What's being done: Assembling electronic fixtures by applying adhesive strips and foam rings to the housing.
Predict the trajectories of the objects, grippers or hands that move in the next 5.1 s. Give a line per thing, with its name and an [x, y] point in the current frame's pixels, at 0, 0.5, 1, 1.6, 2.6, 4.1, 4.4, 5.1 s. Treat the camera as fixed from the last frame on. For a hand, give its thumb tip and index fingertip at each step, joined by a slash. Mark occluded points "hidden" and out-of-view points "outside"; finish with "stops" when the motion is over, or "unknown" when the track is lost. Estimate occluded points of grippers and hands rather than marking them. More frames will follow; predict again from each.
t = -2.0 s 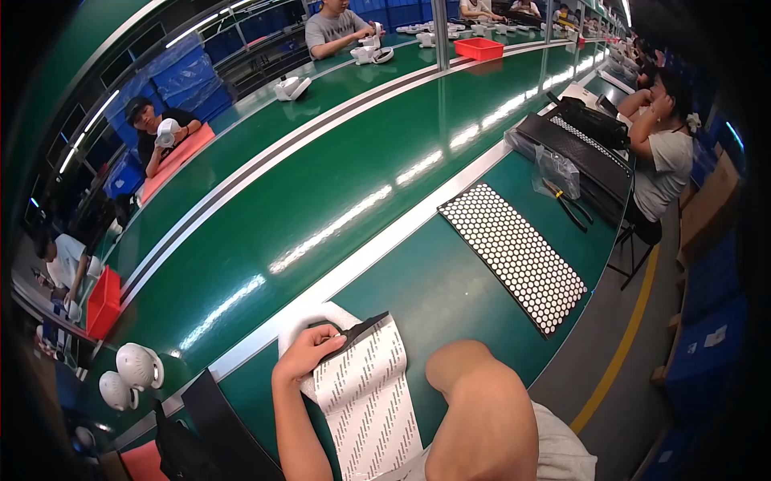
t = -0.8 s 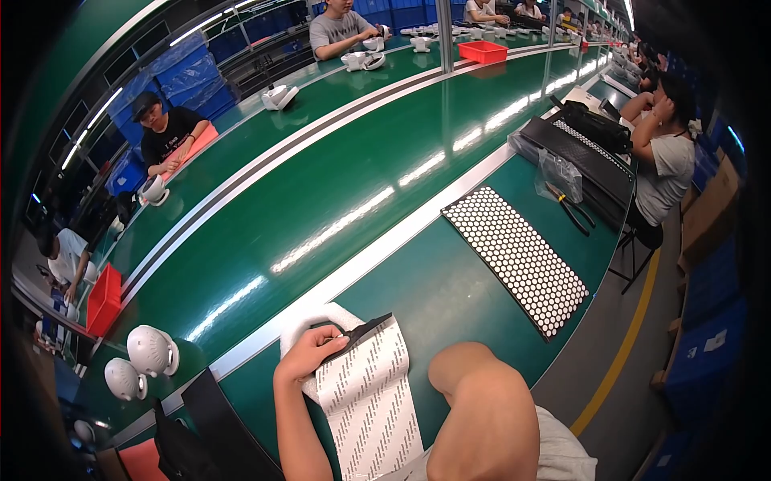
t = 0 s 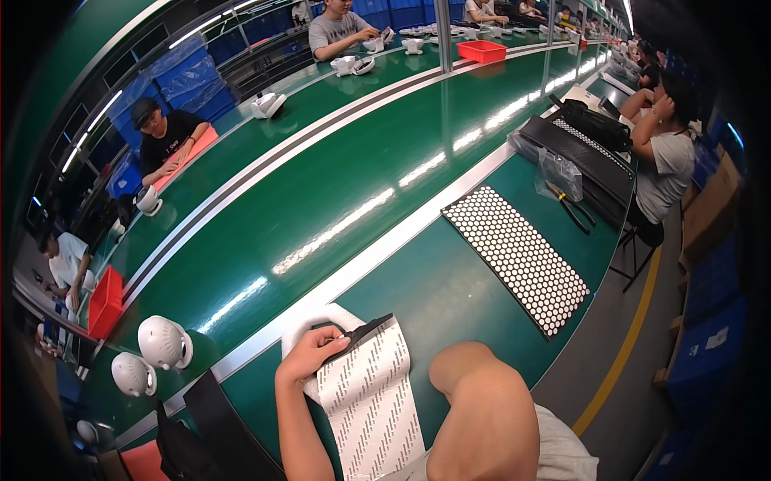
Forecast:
left hand: [348, 340]/[344, 349] [347, 340]/[343, 349] [352, 338]/[348, 346] [363, 338]/[358, 348] [355, 344]/[356, 351] [356, 340]/[362, 342] stops

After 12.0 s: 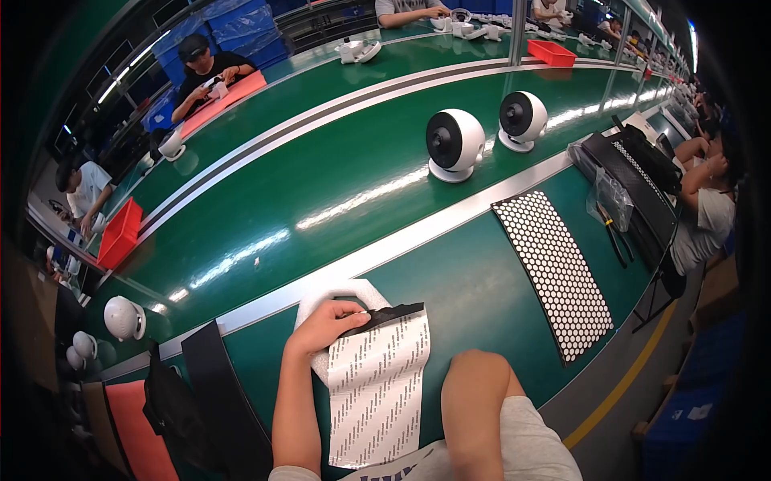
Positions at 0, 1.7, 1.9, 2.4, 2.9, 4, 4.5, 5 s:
white printed adhesive pad sheet with black edge: [377, 387] [392, 377] [383, 382] stops
left hand: [367, 319]/[370, 325] [390, 306]/[387, 306] [379, 309]/[377, 313] stops

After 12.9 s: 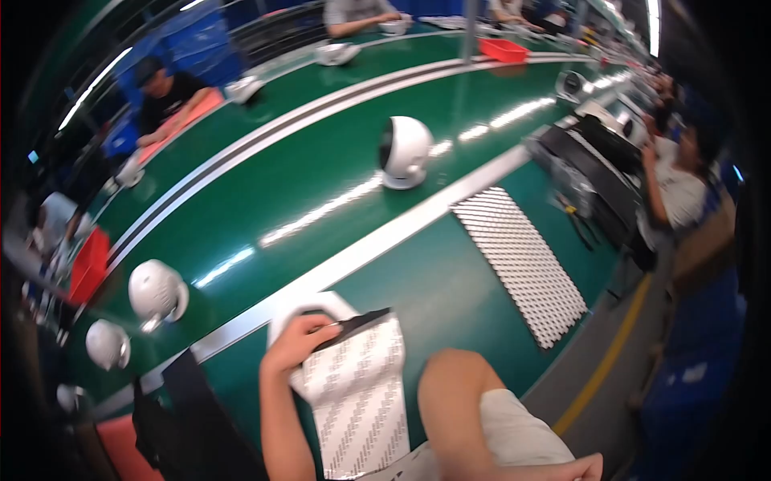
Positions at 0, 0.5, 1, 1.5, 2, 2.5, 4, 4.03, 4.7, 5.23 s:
white printed adhesive pad sheet with black edge: [357, 394] [359, 392] [359, 390] [369, 391] [358, 403] [364, 410] [303, 366] [302, 370] [294, 391] [296, 404]
small white round fan housing: [158, 292] [158, 292] [158, 292] [158, 292] [209, 249] [194, 274] [317, 321] stops
left hand: [340, 330]/[339, 335] [337, 330]/[338, 338] [342, 325]/[338, 334] [361, 327]/[359, 322] [338, 335]/[331, 312] [341, 342]/[335, 340] [284, 371]/[255, 332] [284, 369]/[249, 322] [292, 389]/[268, 372] [295, 384]/[276, 372]
right hand: outside outside outside [248, 313]/[258, 303] [228, 287]/[233, 281] [183, 240]/[186, 273] [326, 343]/[325, 310] [325, 336]/[324, 308] [333, 359]/[317, 322] [338, 356]/[314, 346]

